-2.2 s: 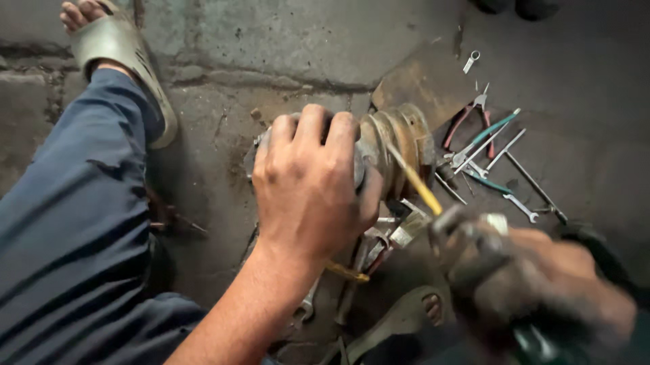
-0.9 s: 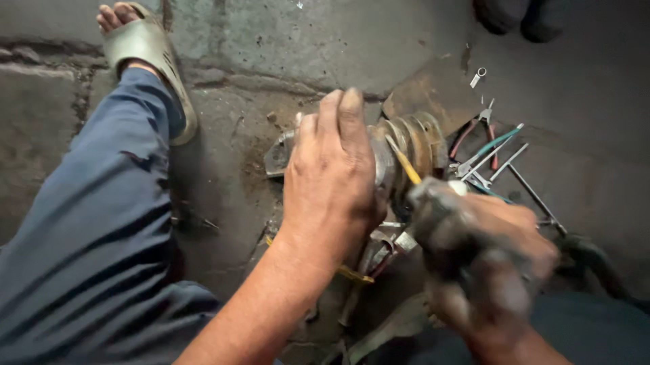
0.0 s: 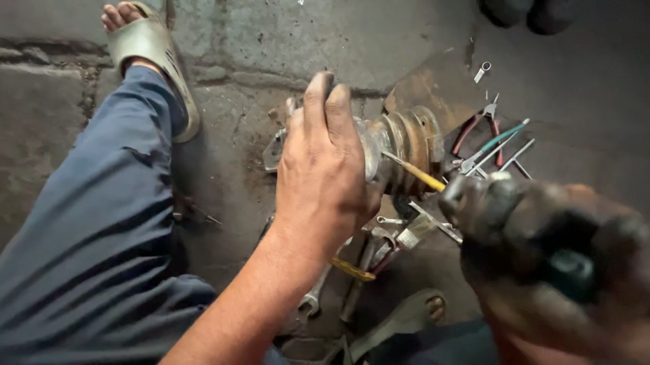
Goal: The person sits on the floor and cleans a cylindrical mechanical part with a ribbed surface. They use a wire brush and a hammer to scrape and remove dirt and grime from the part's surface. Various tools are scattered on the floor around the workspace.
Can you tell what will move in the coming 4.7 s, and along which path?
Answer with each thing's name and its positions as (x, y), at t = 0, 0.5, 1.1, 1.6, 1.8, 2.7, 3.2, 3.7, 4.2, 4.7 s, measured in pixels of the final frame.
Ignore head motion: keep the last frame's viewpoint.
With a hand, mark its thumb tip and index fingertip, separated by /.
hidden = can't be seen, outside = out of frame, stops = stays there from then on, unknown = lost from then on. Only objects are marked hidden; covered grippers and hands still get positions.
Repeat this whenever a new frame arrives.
green-handled screwdriver: (455, 195) (442, 181) (440, 177) (434, 213) (462, 222) (469, 197) (472, 226) (407, 231) (384, 198) (423, 232)
left hand: (368, 166)/(336, 83) (366, 175)/(337, 87) (380, 174)/(348, 88) (371, 172)/(344, 92) (371, 177)/(351, 100) (368, 172)/(351, 101) (374, 174)/(355, 104) (368, 173)/(350, 101) (358, 163)/(343, 105) (364, 168)/(346, 101)
right hand: (554, 284)/(496, 271) (515, 240)/(470, 248) (512, 229)/(465, 247) (523, 323)/(469, 285) (573, 333)/(491, 290) (556, 257)/(483, 257) (563, 301)/(492, 298) (377, 331)/(398, 302) (365, 294)/(354, 266) (389, 340)/(406, 305)

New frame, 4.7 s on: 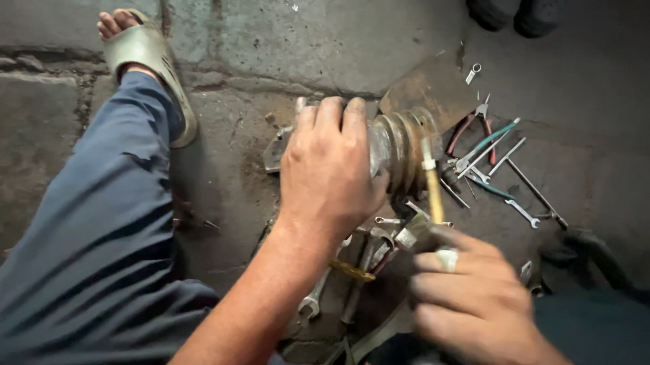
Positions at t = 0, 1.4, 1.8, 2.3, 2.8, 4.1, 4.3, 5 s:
ribbed metal compressor part: (377, 152) (380, 156) (392, 160) (390, 163) (387, 163) stops
green-handled screwdriver: (439, 228) (471, 186) (525, 218) (515, 238) (527, 219) (483, 266) (485, 278) (500, 271)
left hand: (375, 166)/(357, 98) (379, 170)/(362, 102) (386, 172)/(369, 105) (379, 177)/(368, 108) (381, 177)/(366, 106) (383, 171)/(366, 101) stops
right hand: (407, 338)/(423, 302) (505, 316)/(508, 289) (621, 288)/(548, 291) (579, 335)/(528, 289) (597, 300)/(551, 294) (465, 270)/(462, 241) (466, 279)/(465, 236) (484, 271)/(486, 240)

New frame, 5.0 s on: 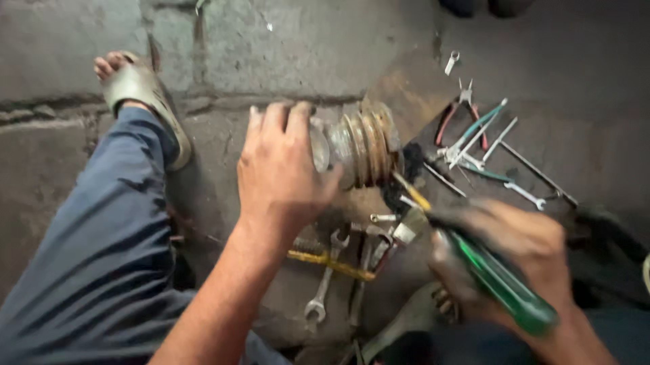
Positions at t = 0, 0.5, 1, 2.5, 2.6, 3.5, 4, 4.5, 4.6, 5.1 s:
green-handled screwdriver: (457, 241) (459, 231) (439, 222) (434, 221) (410, 234) (419, 215) (428, 239) (414, 216) (419, 218) (438, 223)
right hand: (442, 243)/(442, 213) (438, 232)/(440, 198) (423, 219)/(432, 189) (412, 217)/(413, 193) (398, 235)/(403, 206) (395, 203)/(398, 185) (410, 238)/(407, 206) (397, 229)/(395, 184) (398, 228)/(396, 185) (411, 234)/(405, 203)

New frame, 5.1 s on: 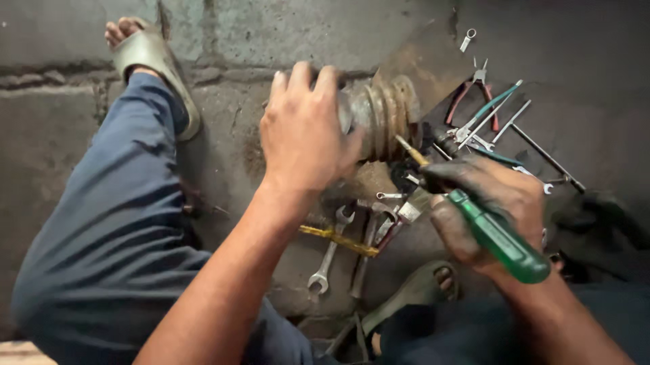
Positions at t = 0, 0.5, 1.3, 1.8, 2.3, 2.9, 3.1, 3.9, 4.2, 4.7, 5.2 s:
ribbed metal compressor part: (357, 124) (355, 130) (366, 133) (370, 130) (358, 124) stops
green-handled screwdriver: (457, 196) (445, 226) (434, 253) stops
paintbrush with dark red handle: (405, 215) (405, 215) (415, 214) (570, 85) (517, 123) (410, 71) (400, 109) (400, 185) (407, 137) (423, 132) (403, 38)
left hand: (355, 127)/(334, 84) (352, 115)/(330, 82) (357, 104)/(341, 74) (358, 98)/(341, 63) (336, 131)/(340, 67) (328, 149)/(330, 79) (328, 152)/(331, 80) (333, 146)/(334, 75) stops
right hand: (432, 203)/(427, 172) (441, 221)/(439, 218) (403, 212)/(413, 216) (532, 107)/(549, 86) (509, 109)/(512, 79) (444, 50)/(431, 50) (453, 60)/(445, 63) (436, 104)/(420, 110) (470, 73)/(458, 81) (474, 64)/(471, 74) (471, 48)/(459, 40)

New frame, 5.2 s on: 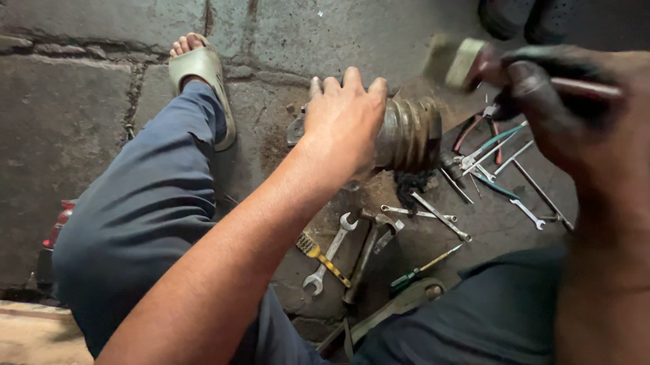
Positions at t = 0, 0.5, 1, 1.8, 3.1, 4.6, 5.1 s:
paintbrush with dark red handle: (475, 66) (445, 129) (465, 96) (456, 161) (430, 192) (439, 237) (424, 240)
left hand: (356, 149)/(370, 91) (355, 149)/(369, 91) (357, 144)/(368, 90) (358, 147)/(371, 89) (360, 137)/(373, 83) (371, 114)/(378, 78) (378, 119)/(391, 78)
right hand: (505, 84)/(493, 77) (503, 97)/(494, 91) (531, 31)/(540, 37) (477, 117)/(477, 119) (451, 156)/(440, 156) (446, 232)/(451, 225) (414, 250)/(420, 246)

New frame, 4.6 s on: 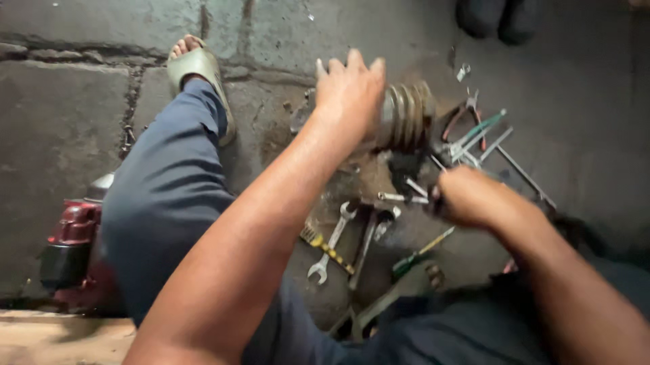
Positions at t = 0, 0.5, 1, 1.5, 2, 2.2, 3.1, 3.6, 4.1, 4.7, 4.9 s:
ribbed metal compressor part: (382, 120) (387, 127) (383, 132) (370, 141) (372, 131) (369, 129) (378, 130) (377, 130) (383, 121) (380, 122) (379, 115)
green-handled screwdriver: (421, 252) (421, 252) (418, 250) (397, 211) (410, 235) (410, 246) stops
paintbrush with dark red handle: (437, 198) (418, 222) (407, 224) stops
yellow wire brush: (318, 241) (318, 241) (318, 241) (318, 241) (318, 241) (318, 241) (343, 190) (402, 165) (388, 177) (387, 178) (384, 161)
left hand: (367, 102)/(372, 69) (374, 105)/(383, 68) (369, 123)/(380, 77) (401, 120)/(376, 85) (378, 84)/(359, 80) (372, 82)/(353, 79) (388, 88)/(366, 80) (384, 90)/(362, 86) stops
right hand: (440, 206)/(443, 201) (409, 240)/(414, 236) (408, 250)/(409, 258) (397, 205)/(396, 205) (394, 231)/(404, 241) (352, 232)/(361, 221) (338, 224)/(338, 222) (398, 177)/(390, 177) (381, 185)/(380, 182) (377, 181)/(383, 178) (373, 195)/(390, 193)

